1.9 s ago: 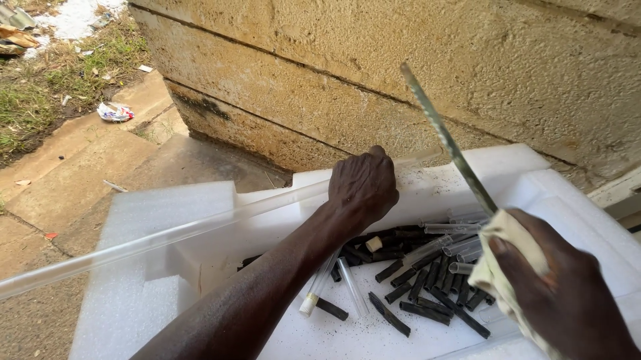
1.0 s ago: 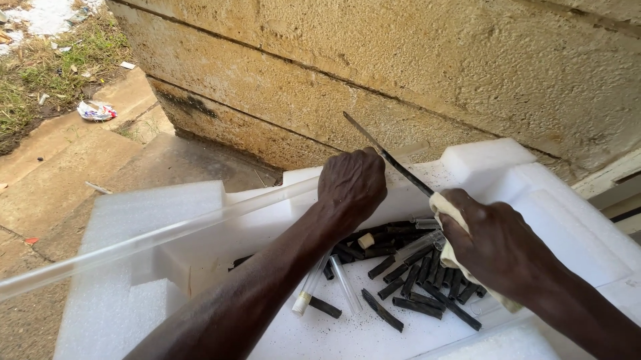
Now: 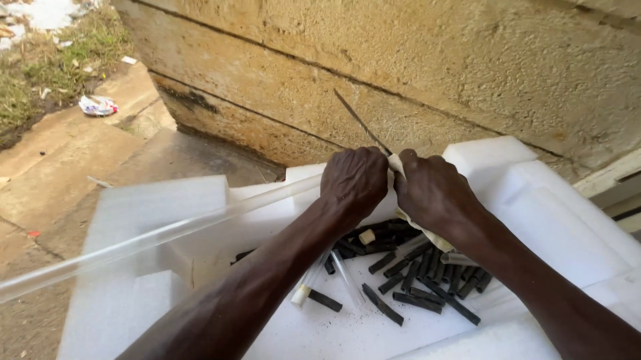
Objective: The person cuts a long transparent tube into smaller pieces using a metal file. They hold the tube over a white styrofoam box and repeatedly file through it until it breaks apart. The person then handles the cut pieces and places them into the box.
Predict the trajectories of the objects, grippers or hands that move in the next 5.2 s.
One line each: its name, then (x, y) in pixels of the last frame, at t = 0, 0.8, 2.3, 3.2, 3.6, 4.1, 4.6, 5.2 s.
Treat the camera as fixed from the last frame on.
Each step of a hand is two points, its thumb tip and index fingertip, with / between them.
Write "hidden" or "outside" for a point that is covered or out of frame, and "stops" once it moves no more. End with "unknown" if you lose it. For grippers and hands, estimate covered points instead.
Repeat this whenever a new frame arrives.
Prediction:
long transparent tube: (200, 220) (209, 221) (221, 211) (223, 207) (229, 205) (231, 206) (216, 206) (217, 206)
metal file with cloth-wrapped handle: (375, 140) (377, 151) (382, 154) (411, 181) (379, 143) (401, 164) (410, 177) (397, 164)
left hand: (379, 171)/(366, 181) (374, 180)/(365, 185) (368, 173)/(361, 180) (363, 170)/(367, 179) (367, 175)/(360, 176) (377, 180)/(368, 183) (359, 170)/(371, 180) (364, 179)/(359, 184)
right hand: (398, 178)/(405, 172) (401, 196)/(410, 182) (405, 201)/(413, 189) (457, 245)/(457, 221) (403, 189)/(410, 180) (415, 213)/(424, 197) (449, 237)/(455, 226) (426, 219)/(434, 206)

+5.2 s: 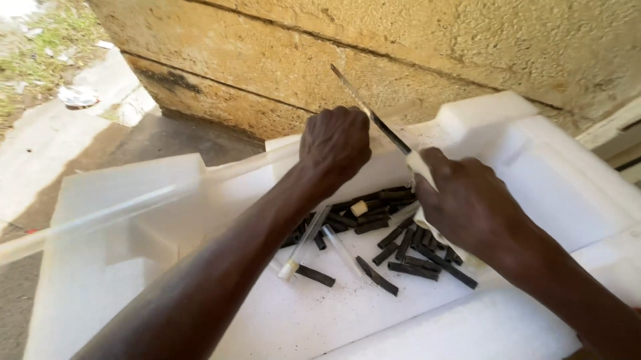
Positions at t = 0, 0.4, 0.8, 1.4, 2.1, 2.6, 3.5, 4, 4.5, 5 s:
long transparent tube: (195, 186) (201, 178) (203, 180) (201, 188) (198, 193) (198, 191) (203, 190) (206, 185) (200, 207) (199, 190)
metal file with cloth-wrapped handle: (382, 125) (364, 106) (375, 115) (397, 141) (403, 144) (404, 124) (380, 122) (381, 125) (379, 127) (378, 117)
left hand: (350, 145)/(345, 151) (356, 147)/(349, 155) (360, 141)/(347, 152) (346, 133)/(345, 150) (335, 137)/(346, 147) (335, 135)/(347, 149) (339, 136)/(345, 150) (340, 136)/(343, 148) (341, 147)/(335, 156) (343, 145)/(341, 153)
right hand: (414, 182)/(423, 168) (398, 159)/(408, 150) (404, 163)/(415, 150) (443, 197)/(445, 169) (453, 209)/(458, 166) (453, 185)/(454, 157) (417, 172)/(413, 140) (425, 181)/(426, 160) (403, 156)/(413, 144) (408, 162)/(418, 145)

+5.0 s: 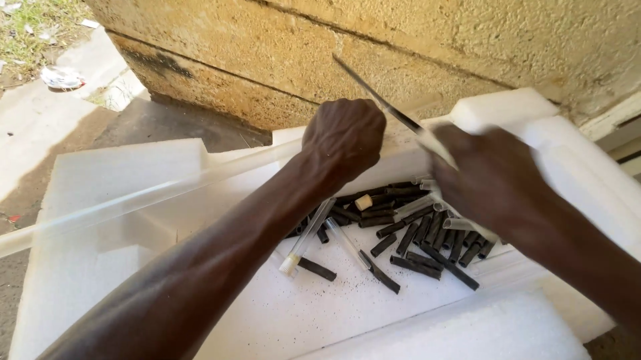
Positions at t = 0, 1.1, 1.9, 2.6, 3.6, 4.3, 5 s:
long transparent tube: (205, 178) (201, 176) (210, 181) (186, 187) (158, 199) (206, 178) (193, 187)
metal file with cloth-wrapped handle: (392, 110) (371, 101) (382, 107) (386, 110) (387, 110) (387, 111) (400, 116)
left hand: (353, 137)/(350, 146) (350, 125)/(357, 138) (360, 134)/(350, 133) (352, 140)/(341, 143) (303, 147)/(251, 177) (355, 139)/(335, 149) (354, 127)/(347, 152)
right hand: (421, 157)/(431, 140) (408, 148)/(410, 130) (411, 157)/(422, 142) (419, 161)/(428, 145) (418, 168)/(426, 140) (414, 166)/(425, 148) (443, 164)/(449, 145)

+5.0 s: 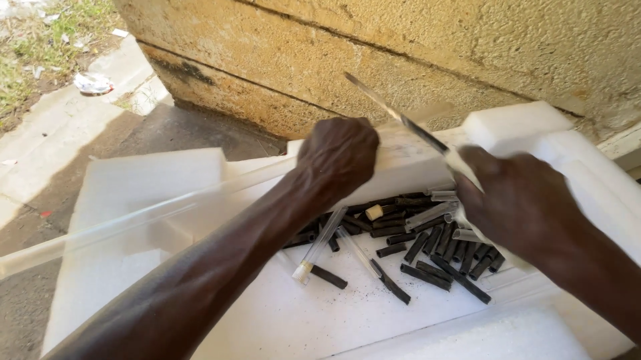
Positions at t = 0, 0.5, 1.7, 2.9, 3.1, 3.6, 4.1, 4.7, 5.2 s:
long transparent tube: (210, 194) (221, 179) (224, 186) (222, 172) (228, 183) (222, 173) (220, 197) (228, 187) (222, 171)
metal file with cloth-wrapped handle: (412, 126) (399, 114) (391, 116) (418, 140) (411, 131) (418, 148) (389, 110) (399, 116) (414, 126)
left hand: (366, 137)/(359, 161) (376, 152)/(361, 156) (366, 139)/(370, 155) (368, 149)/(360, 150) (364, 153)/(360, 155) (358, 134)/(362, 148) (361, 142)/(366, 157) (367, 151)/(366, 158) (373, 153)/(368, 149)
right hand: (455, 174)/(462, 155) (427, 169)/(438, 155) (417, 162)/(427, 145) (465, 208)/(475, 184) (440, 183)/(453, 168) (462, 216)/(461, 183) (414, 156)/(422, 139) (422, 167)/(432, 149) (445, 176)/(454, 160)

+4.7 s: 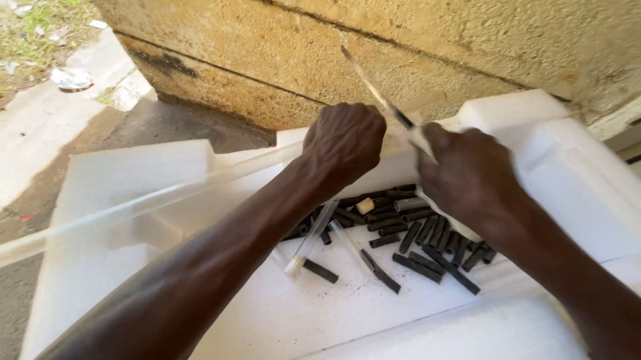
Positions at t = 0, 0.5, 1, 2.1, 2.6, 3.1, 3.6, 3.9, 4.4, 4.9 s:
long transparent tube: (210, 183) (204, 167) (207, 163) (201, 181) (209, 155) (218, 163) (248, 199) (215, 194) (221, 184) (222, 190)
metal file with cloth-wrapped handle: (388, 105) (402, 115) (394, 111) (375, 100) (405, 131) (441, 119) (420, 125) (416, 121) (420, 126) (419, 127)
left hand: (355, 142)/(354, 150) (361, 145)/(356, 140) (357, 132)/(360, 143) (357, 146)/(349, 146) (346, 135)/(357, 141) (378, 124)/(374, 147) (375, 117)/(377, 141) (372, 125)/(372, 149) (369, 123)/(371, 145) (377, 126)/(367, 149)
right hand: (411, 157)/(421, 139) (435, 167)/(443, 149) (426, 173)/(432, 148) (405, 160)/(416, 145) (439, 203)/(446, 175) (478, 196)/(488, 162) (464, 186)/(469, 158) (463, 185)/(460, 150) (467, 191)/(459, 152) (460, 188)/(449, 145)

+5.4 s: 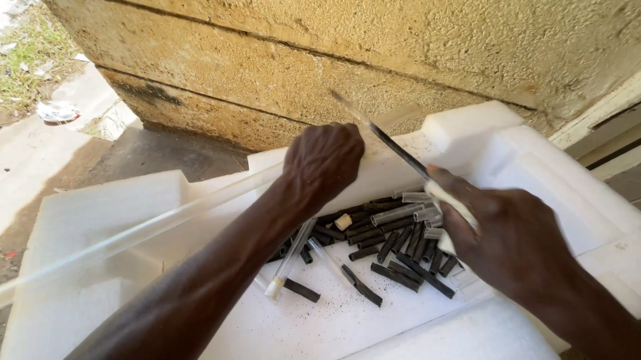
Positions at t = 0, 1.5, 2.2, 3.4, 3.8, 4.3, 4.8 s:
long transparent tube: (200, 205) (210, 207) (197, 207) (196, 211) (203, 218) (203, 206) (212, 220)
metal file with cloth-wrapped handle: (394, 146) (370, 130) (438, 174) (414, 164) (395, 149) (370, 128) (374, 119)
left hand: (351, 143)/(348, 164) (336, 146)/(337, 164) (336, 143)/(342, 162) (341, 146)/(345, 165) (348, 148)/(347, 170) (344, 155)/(338, 162) (355, 176)/(354, 176)
right hand: (444, 210)/(428, 166) (404, 174)/(397, 137) (526, 249)/(501, 204) (476, 234)/(459, 184) (438, 208)/(422, 170) (416, 187)/(401, 156) (402, 170)/(393, 144)

